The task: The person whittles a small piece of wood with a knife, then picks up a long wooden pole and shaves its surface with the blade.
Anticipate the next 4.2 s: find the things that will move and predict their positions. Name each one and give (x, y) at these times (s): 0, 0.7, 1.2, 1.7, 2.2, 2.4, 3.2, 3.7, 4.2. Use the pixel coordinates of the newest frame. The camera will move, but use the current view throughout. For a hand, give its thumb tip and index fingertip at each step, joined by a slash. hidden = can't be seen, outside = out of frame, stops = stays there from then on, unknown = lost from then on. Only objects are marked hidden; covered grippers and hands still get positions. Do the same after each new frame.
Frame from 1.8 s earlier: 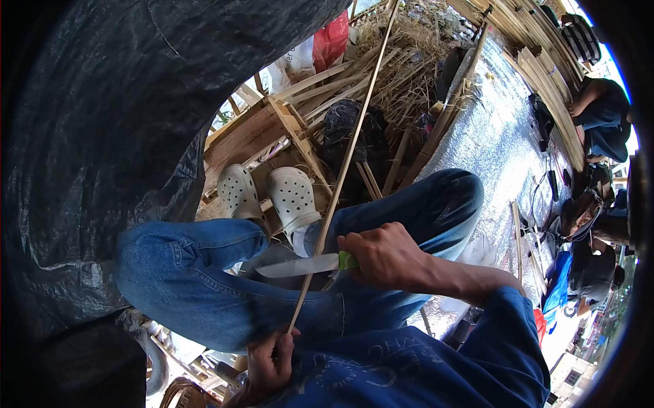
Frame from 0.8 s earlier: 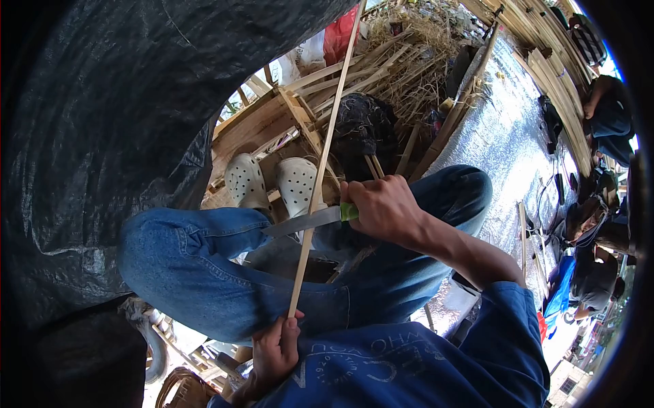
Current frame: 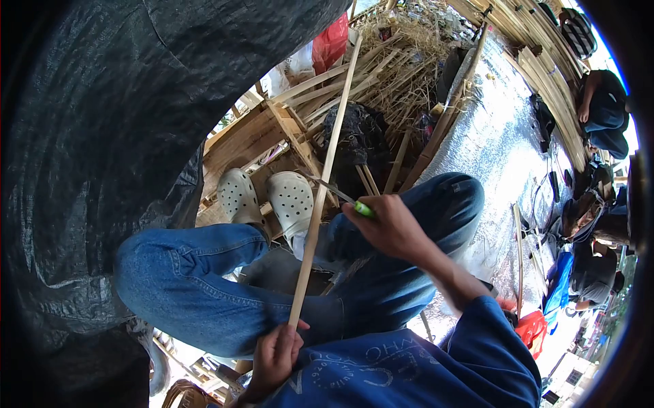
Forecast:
green-handled knife: (342, 196) (413, 114) (453, 127) (407, 124) (311, 225) (357, 141) (352, 159) (353, 156) (327, 211)
long wooden strip: (325, 180) (368, 181) (399, 188) (343, 167) (340, 162) (356, 167) (342, 170) (348, 176) (336, 169)
left hand: (292, 327)/(305, 329) (296, 333)/(310, 325) (307, 330)/(313, 330) (306, 304)/(308, 302) (311, 295)/(310, 291) (314, 298)/(313, 295) (313, 291)/(319, 294) (313, 296)/(322, 303) (305, 290)/(316, 297)
right hand: (348, 208)/(359, 218) (389, 126)/(376, 137) (432, 128)/(417, 130) (415, 146)/(413, 160) (341, 219)/(358, 226) (369, 171)/(379, 187) (359, 186)/(371, 199) (363, 181)/(368, 196) (338, 222)/(350, 232)

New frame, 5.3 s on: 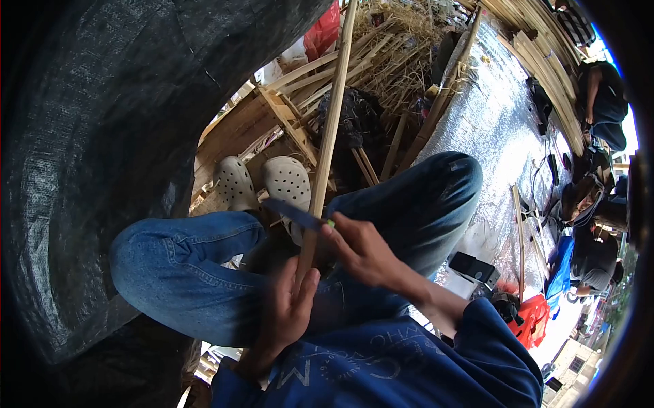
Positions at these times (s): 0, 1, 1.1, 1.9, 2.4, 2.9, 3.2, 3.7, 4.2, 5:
green-handled knife: (302, 217) (322, 172) (315, 207) (291, 234) (355, 70) (357, 58) (320, 156) (382, 56) (359, 79) (369, 83)
long wooden strip: (328, 148) (322, 149) (319, 150) (305, 163) (339, 150) (344, 153) (329, 167) (370, 165) (334, 160) (357, 173)
left hand: (312, 269)/(318, 272) (304, 298)/(301, 303) (300, 288)/(301, 289) (293, 269)/(300, 268) (305, 297)/(306, 282) (304, 312)/(301, 308) (305, 297)/(302, 294) (319, 318)/(314, 298) (310, 313)/(312, 297) (316, 312)/(321, 298)
right hand: (326, 224)/(338, 235) (314, 205)/(316, 211) (307, 230)/(309, 229) (299, 258)/(297, 240) (378, 83)/(382, 101) (380, 68)/(388, 91) (339, 160)/(353, 173) (401, 63)/(398, 86) (381, 88)/(389, 110) (384, 95)/(386, 119)

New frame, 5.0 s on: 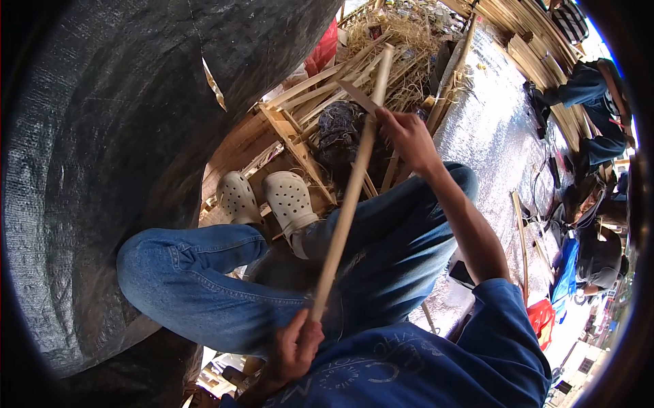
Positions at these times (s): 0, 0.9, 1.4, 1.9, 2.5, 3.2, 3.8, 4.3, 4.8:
green-handled knife: (364, 101) (355, 125) (353, 113) (348, 123) (357, 110) (344, 118) (358, 106) (314, 258) (344, 176)
long wooden strip: (354, 190) (342, 218) (327, 205) (328, 214) (327, 206) (334, 194) (322, 193) (339, 183) (334, 198)
left hand: (316, 322)/(322, 309) (316, 301)/(329, 298) (309, 284)/(320, 284) (313, 285)/(321, 285) (308, 295)/(319, 294) (311, 306)/(319, 296) (300, 305)/(308, 299) (314, 307)/(320, 307) (311, 319)/(313, 315)
right hand: (378, 113)/(382, 136) (368, 121)/(374, 141) (364, 113)/(369, 130) (359, 121)/(367, 136) (367, 112)/(372, 124) (348, 124)/(356, 137) (369, 125)/(366, 120) (349, 251)/(350, 243) (374, 188)/(373, 188)

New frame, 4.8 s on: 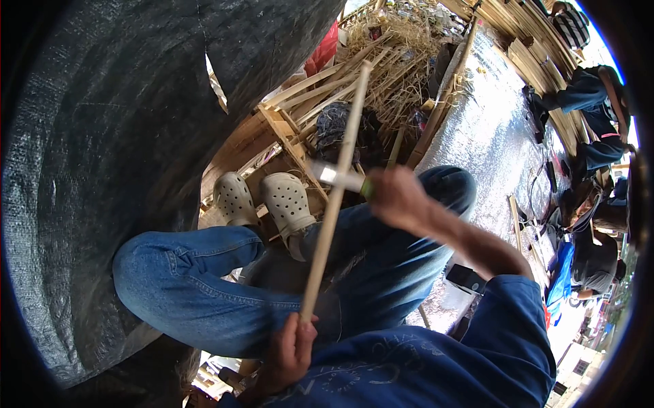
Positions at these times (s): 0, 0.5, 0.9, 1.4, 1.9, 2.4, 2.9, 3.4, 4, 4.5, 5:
green-handled knife: (343, 180) (363, 118) (340, 150) (344, 184) (346, 97) (342, 129) (353, 102) (353, 98) (364, 118) (340, 148) (330, 157)
long wooden strip: (334, 202) (332, 202) (325, 201) (330, 193) (324, 193) (329, 199) (348, 196) (346, 195) (356, 196) (337, 196) (323, 202)
left hand: (310, 324)/(312, 319) (303, 330)/(307, 325) (304, 331)/(308, 327) (302, 324)/(310, 321) (304, 315)/(312, 311) (311, 315)/(317, 313) (319, 320)/(324, 316) (315, 323)/(320, 320) (324, 321)/(328, 318) (312, 318)/(318, 318) (301, 313)/(313, 311)
right hand: (374, 192)/(373, 193) (378, 146)/(380, 153) (367, 166)/(370, 172) (344, 198)/(340, 177) (366, 109)/(379, 128) (364, 133)/(376, 156) (370, 116)/(370, 134) (370, 114)/(374, 136) (382, 133)/(389, 158) (365, 157)/(370, 180) (352, 172)/(351, 178)

